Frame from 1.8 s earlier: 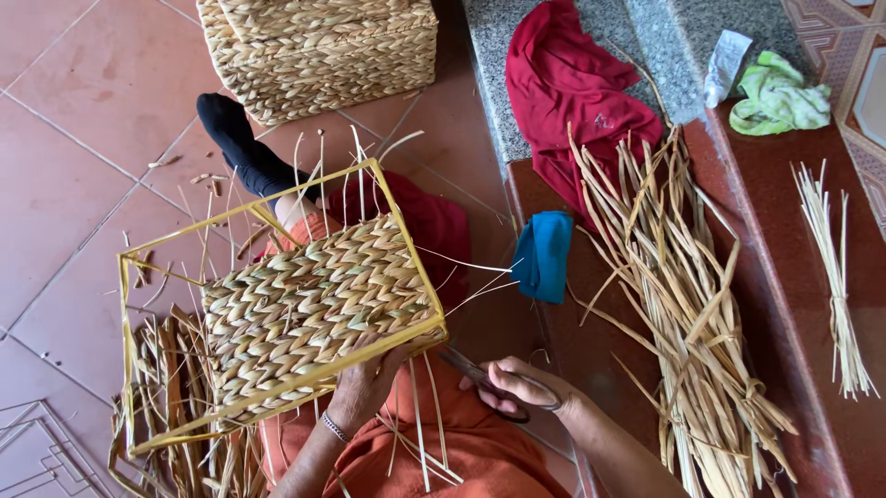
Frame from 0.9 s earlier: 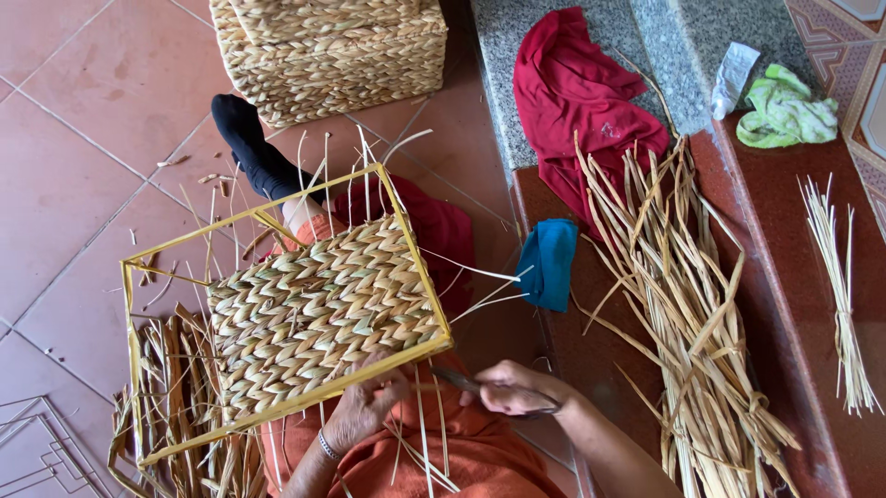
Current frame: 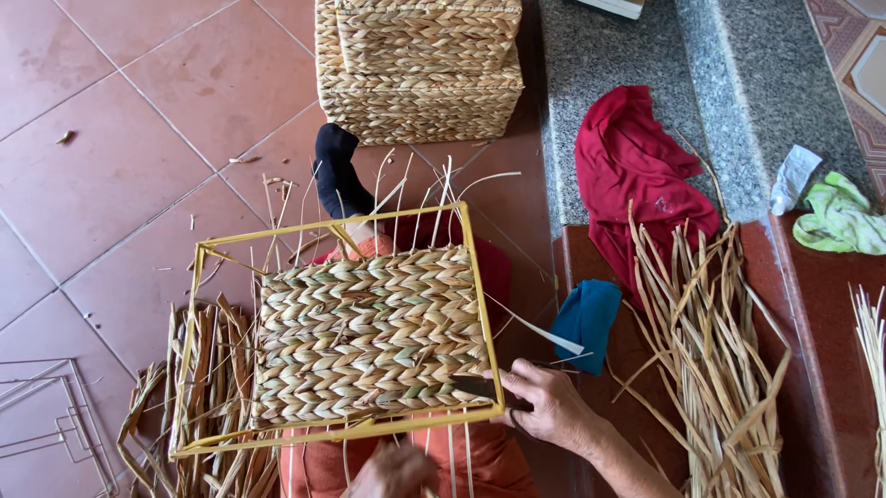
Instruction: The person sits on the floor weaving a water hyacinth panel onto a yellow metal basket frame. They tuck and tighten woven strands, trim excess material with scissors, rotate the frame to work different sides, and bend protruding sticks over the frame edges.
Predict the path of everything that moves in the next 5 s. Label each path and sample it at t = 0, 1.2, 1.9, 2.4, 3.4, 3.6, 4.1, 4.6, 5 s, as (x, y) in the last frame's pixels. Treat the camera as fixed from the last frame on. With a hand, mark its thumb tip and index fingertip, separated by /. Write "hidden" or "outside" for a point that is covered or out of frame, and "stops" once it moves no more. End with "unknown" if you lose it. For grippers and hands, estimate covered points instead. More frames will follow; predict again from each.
dark metal scissors: (501, 394) (503, 364) (500, 361) (502, 357) (492, 369) (486, 370) (483, 363) (472, 362) (471, 364)
left hand: (425, 463)/(429, 457) (460, 335)/(459, 334) (462, 334)/(454, 337) (467, 336)/(457, 336) (419, 344)/(416, 345) (423, 365)/(413, 359) (424, 349)/(416, 348) (428, 346)/(420, 345) (416, 344)/(407, 337)
right hand: (498, 415)/(489, 365) (506, 382)/(508, 340) (498, 372)/(501, 336) (506, 375)/(498, 326) (506, 381)/(483, 341) (484, 392)/(479, 344) (484, 395)/(477, 339) (474, 383)/(461, 338) (480, 388)/(467, 340)

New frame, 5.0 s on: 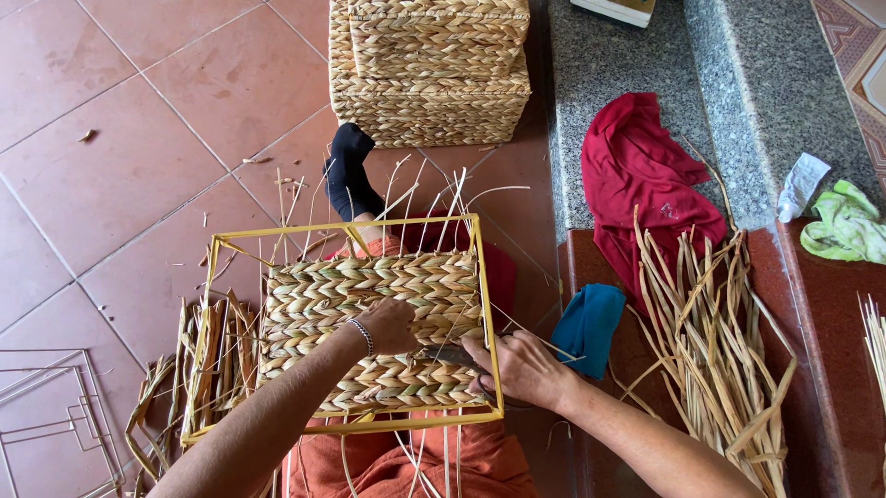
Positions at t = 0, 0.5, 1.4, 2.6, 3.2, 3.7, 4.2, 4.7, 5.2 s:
dark metal scissors: (468, 360) (474, 368) (473, 364) (430, 394) (406, 392) (406, 387) (409, 389) (427, 413) (408, 415)
left hand: (414, 340)/(405, 333) (417, 361)/(415, 354) (425, 330)/(408, 336) (378, 354)/(383, 338) (381, 347)/(380, 342) (381, 344)/(379, 342) (391, 333)/(388, 322) (391, 375)/(390, 366) (391, 363)/(390, 358)
right hand: (476, 384)/(464, 336) (480, 399)/(470, 342) (478, 391)/(472, 339) (412, 413)/(433, 365) (392, 429)/(406, 366) (408, 410)/(405, 364) (407, 410)/(409, 365) (428, 444)/(433, 389) (401, 432)/(390, 380)

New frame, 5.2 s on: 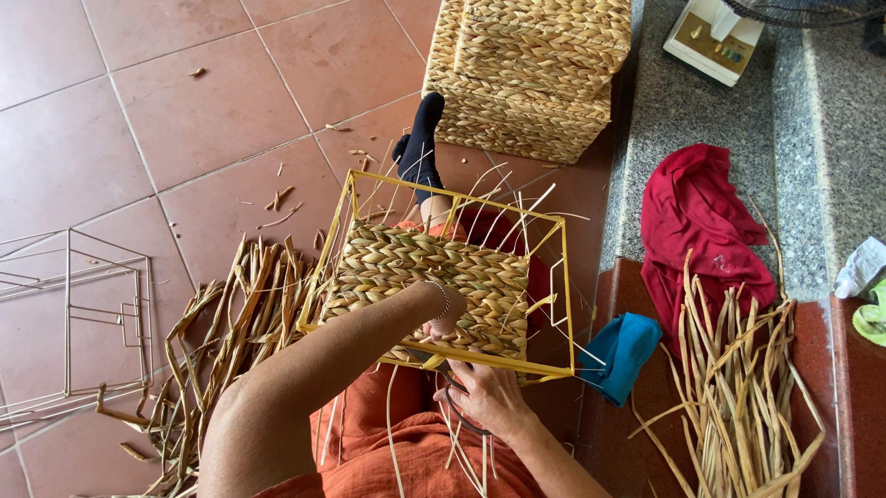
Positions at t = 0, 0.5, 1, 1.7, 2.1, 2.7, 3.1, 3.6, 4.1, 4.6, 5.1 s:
dark metal scissors: (451, 383) (449, 383) (467, 377) (472, 380) (471, 377) (467, 378) (466, 380) (467, 380) (466, 379) (436, 320) (418, 318)
left hand: (435, 337)/(433, 334) (446, 325)/(446, 317) (412, 328)/(428, 338) (411, 342)/(409, 338) (436, 337)/(435, 334) (433, 337)/(430, 340) (432, 338)/(429, 336) (429, 339)/(426, 335) (420, 338)/(422, 343) (356, 372)/(363, 368) (327, 342)/(297, 316)
right hand: (439, 398)/(444, 346) (438, 393)/(440, 359) (457, 390)/(464, 347) (474, 408)/(473, 359) (470, 399)/(470, 354) (471, 393)/(469, 351) (469, 395)/(465, 348) (469, 393)/(467, 348) (468, 389)/(467, 351) (425, 339)/(428, 296) (417, 347)/(415, 299)

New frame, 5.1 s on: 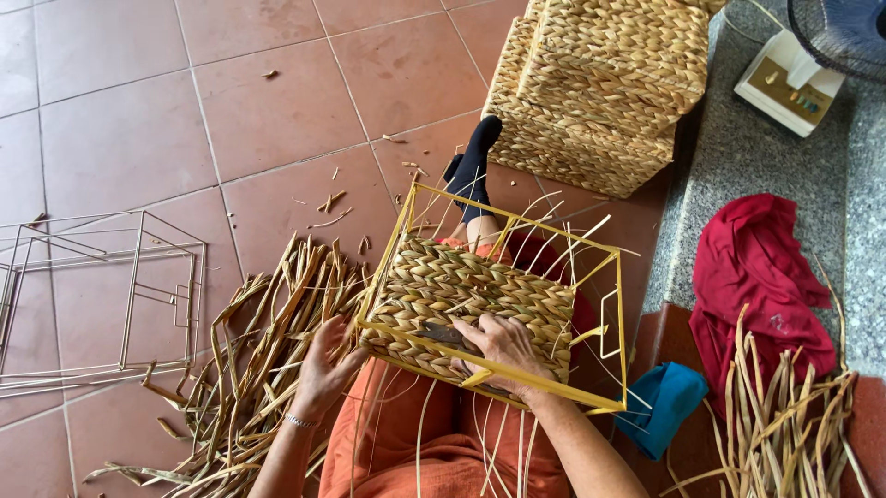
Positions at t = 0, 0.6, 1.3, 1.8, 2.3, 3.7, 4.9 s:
yellow metal basket frame with woven panel: (471, 315) (472, 315) (473, 319) (474, 320) (471, 324) (475, 320) (484, 327)
dark metal scissors: (457, 339) (452, 335) (445, 340) (441, 340) (510, 308) (474, 334) (537, 454)
left hand: (363, 349)/(338, 318) (383, 337)/(384, 325) (383, 341)/(382, 326) (385, 343)/(386, 328) (383, 344)/(380, 329) (381, 348)/(373, 328) (446, 342)/(470, 355)
right hand: (453, 368)/(456, 319) (460, 357)/(451, 314) (444, 355)/(444, 320) (440, 354)/(442, 318) (489, 328)/(527, 294) (462, 357)/(482, 323) (524, 480)/(541, 433)

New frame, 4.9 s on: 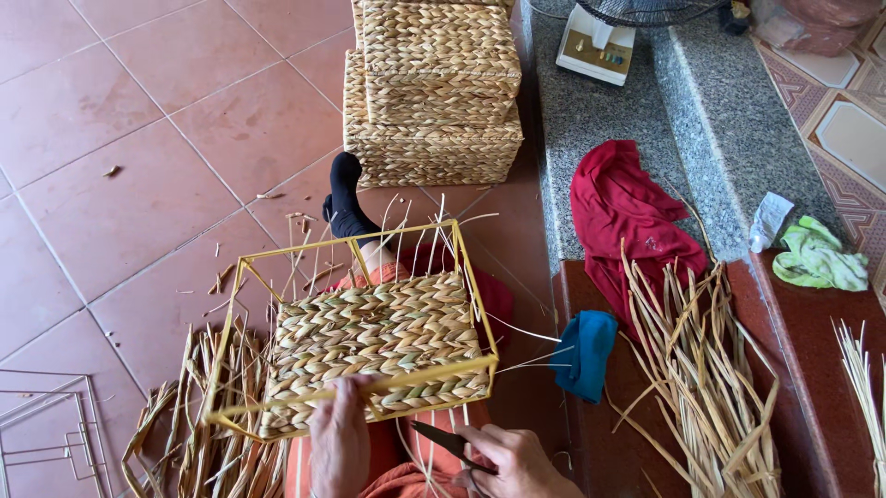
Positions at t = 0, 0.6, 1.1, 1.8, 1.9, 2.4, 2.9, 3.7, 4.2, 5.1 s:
yellow metal basket frame with woven panel: (374, 349) (288, 246) (344, 274) (387, 322) (384, 320) stops
dark metal scissors: (460, 447) (545, 353) (552, 286) (521, 311) (518, 298) (534, 307) (461, 374) (448, 381) (444, 385) (433, 379)
left hand: (339, 377)/(369, 380) (242, 207)/(265, 195) (322, 191)/(324, 178) (386, 260)/(387, 231) (385, 309)/(389, 300) (370, 386)/(369, 373) (408, 397)/(397, 372) (396, 379)/(396, 368) (395, 384)/(396, 371) (368, 341)/(359, 323)
right hand: (456, 477)/(457, 426) (531, 365)/(538, 329) (556, 291)/(536, 257) (498, 321)/(500, 302) (498, 307)/(499, 287) (515, 305)/(526, 282) (454, 404)/(452, 351) (461, 401)/(440, 361) (456, 390)/(435, 363) (427, 405)/(433, 355)

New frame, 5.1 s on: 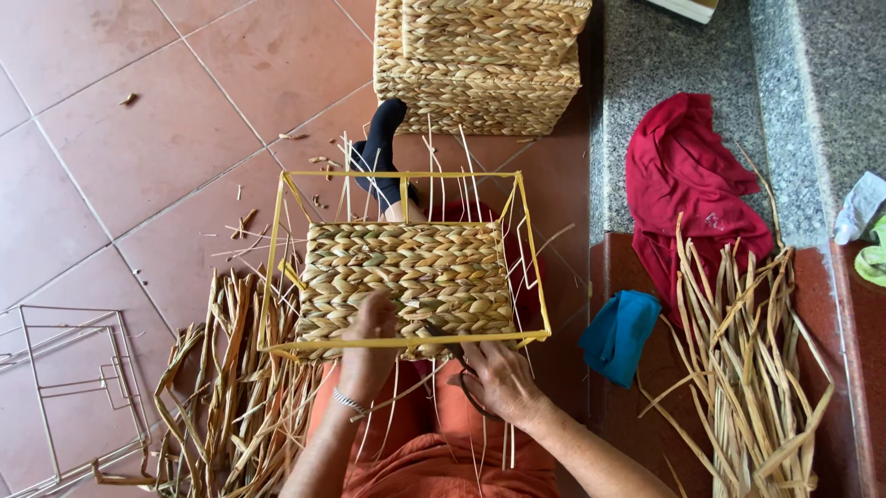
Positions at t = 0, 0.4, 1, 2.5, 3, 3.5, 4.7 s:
yellow metal basket frame with woven panel: (404, 288) (403, 289) (405, 287) (409, 290) (407, 292) (408, 289) (422, 288)
dark metal scissors: (460, 356) (460, 352) (452, 343) (447, 323) (432, 325) (435, 339) (442, 366)
left hand: (394, 313)/(385, 292) (424, 313)/(422, 306) (410, 300)/(409, 296) (408, 301)/(405, 295) (406, 303)/(405, 298) (386, 302)/(382, 301) (316, 266)/(326, 244)
right hand: (451, 380)/(462, 332) (456, 379)/(462, 329) (450, 357)/(446, 315) (442, 362)/(454, 307) (437, 345)/(438, 307) (429, 377)/(444, 321) (436, 393)/(448, 340)

